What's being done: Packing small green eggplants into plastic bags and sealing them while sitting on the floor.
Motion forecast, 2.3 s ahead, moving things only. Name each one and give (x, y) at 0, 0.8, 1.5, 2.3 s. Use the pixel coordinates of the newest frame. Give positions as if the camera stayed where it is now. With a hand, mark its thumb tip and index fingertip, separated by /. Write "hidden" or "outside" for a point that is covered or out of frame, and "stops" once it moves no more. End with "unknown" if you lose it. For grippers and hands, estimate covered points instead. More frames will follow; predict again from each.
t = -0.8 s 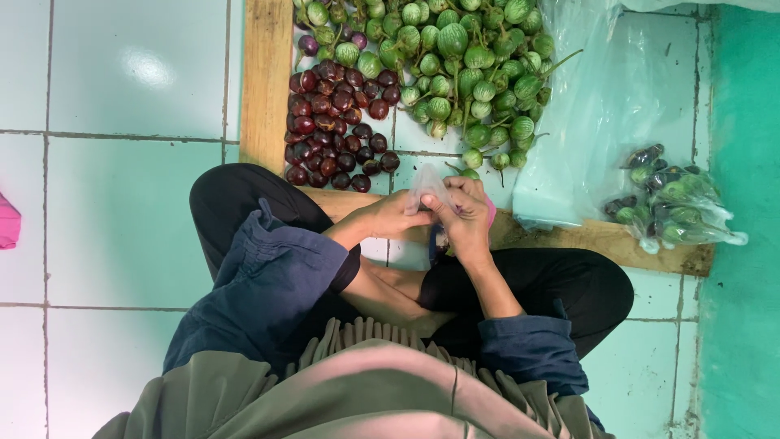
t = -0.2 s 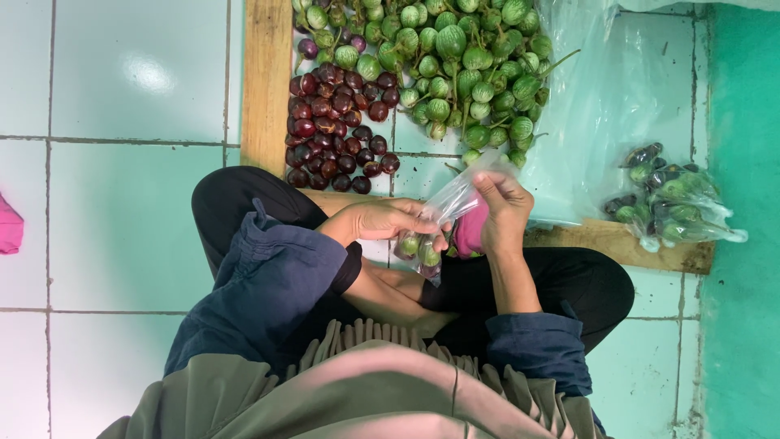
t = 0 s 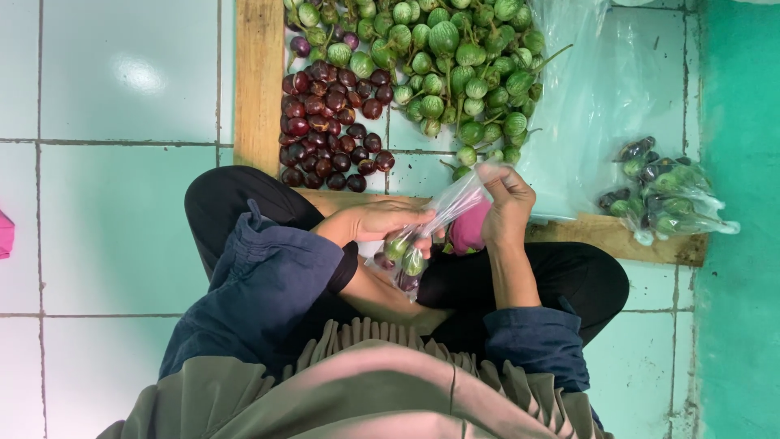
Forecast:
clear plastic bag of small eggplants: (416, 240) (401, 243) (410, 228) (416, 222)
left hand: (436, 213)/(437, 236) (430, 217)/(428, 240) (430, 205)/(425, 230) (431, 191)/(439, 224)
right hand: (482, 166)/(483, 170) (454, 188)/(455, 185) (425, 187)/(426, 191) (449, 177)/(450, 184)

